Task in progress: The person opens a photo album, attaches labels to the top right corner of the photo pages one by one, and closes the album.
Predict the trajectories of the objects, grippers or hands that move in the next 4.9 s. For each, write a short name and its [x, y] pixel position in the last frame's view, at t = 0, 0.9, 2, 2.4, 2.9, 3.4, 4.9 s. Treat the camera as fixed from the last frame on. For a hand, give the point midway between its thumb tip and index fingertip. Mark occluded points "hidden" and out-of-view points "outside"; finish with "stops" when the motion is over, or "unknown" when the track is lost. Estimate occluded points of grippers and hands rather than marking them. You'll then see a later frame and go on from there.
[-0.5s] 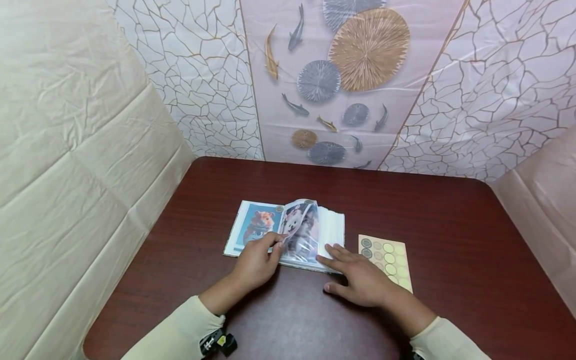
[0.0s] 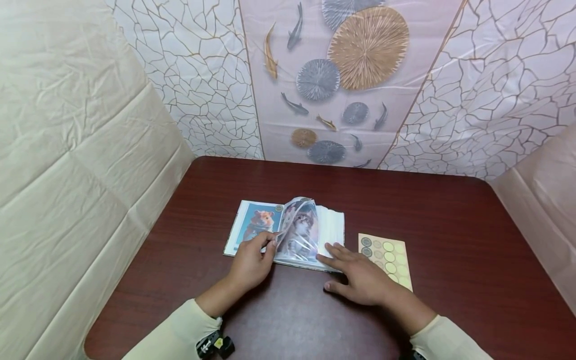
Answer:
left hand: [282, 241] [265, 239] [255, 242] [249, 243] [240, 239] [246, 249] [297, 254]
right hand: [326, 269] [327, 268] [325, 268] [325, 268] [325, 268] [326, 269] [337, 265]

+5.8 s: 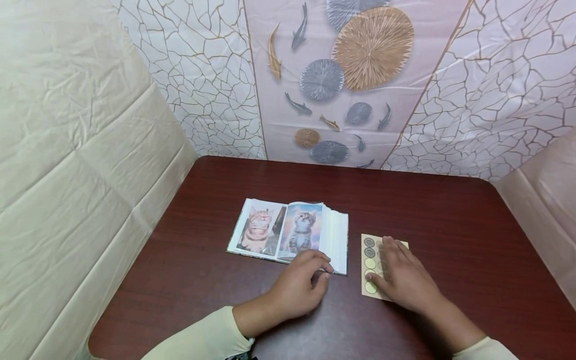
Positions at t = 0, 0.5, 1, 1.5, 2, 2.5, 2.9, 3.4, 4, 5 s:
round gray sticker: [370, 253] [370, 253] [370, 253] [370, 253] [370, 253] [370, 253] [370, 253] [382, 256] stops
left hand: [335, 273] [359, 271] [368, 253] [370, 248] [373, 245] [376, 249] stops
right hand: [379, 255] [382, 257] [382, 257] [382, 257] [384, 257] [384, 256] [389, 253] [389, 253] [389, 254] [390, 260]

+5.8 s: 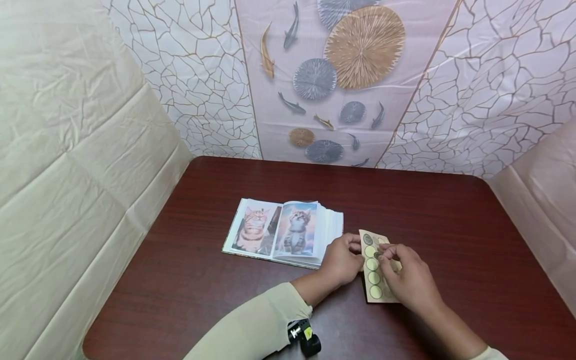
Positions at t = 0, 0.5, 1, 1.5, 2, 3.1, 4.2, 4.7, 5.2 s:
round gray sticker: [377, 254] [373, 260] [374, 260] [373, 261] [374, 257] [379, 257] [366, 246] [354, 236] [341, 230]
left hand: [367, 248] [366, 244] [368, 246] [371, 251] [368, 254] [300, 249] unknown
right hand: [387, 259] [382, 262] [383, 261] [382, 261] [384, 259] [388, 259] [376, 246] [363, 235] [351, 229]

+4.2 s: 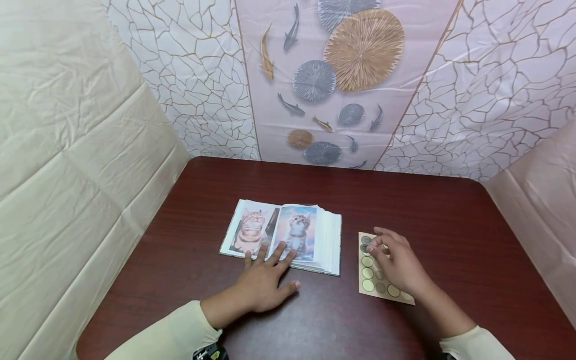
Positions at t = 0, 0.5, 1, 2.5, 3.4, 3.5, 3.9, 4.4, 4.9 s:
round gray sticker: [364, 248] [352, 238] [339, 232] [312, 220] [306, 217] [305, 217] [299, 216] [295, 213] [291, 212]
right hand: [374, 249] [362, 237] [350, 231] [322, 220] [315, 216] [314, 215] [310, 215] [305, 213] [301, 210]

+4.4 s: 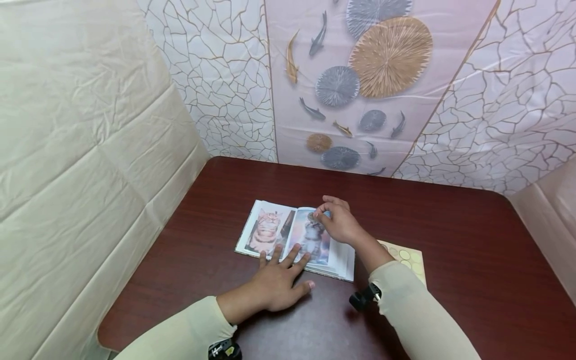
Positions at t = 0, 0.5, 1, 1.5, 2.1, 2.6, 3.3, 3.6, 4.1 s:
round gray sticker: [311, 216] [307, 214] [302, 212] [299, 211] [296, 210] [295, 209] stops
right hand: [322, 216] [317, 213] [312, 212] [309, 211] [306, 209] [305, 208] [303, 207] stops

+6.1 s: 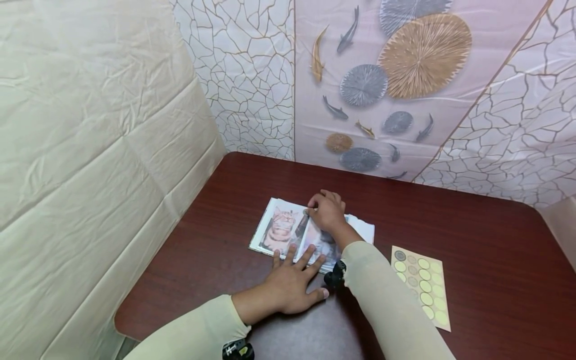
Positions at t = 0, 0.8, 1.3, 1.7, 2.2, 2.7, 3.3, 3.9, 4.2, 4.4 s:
right hand: [314, 209] [318, 213] [327, 213] [336, 219] [346, 227] [369, 236] [396, 252] [416, 261] [420, 260] [421, 260]

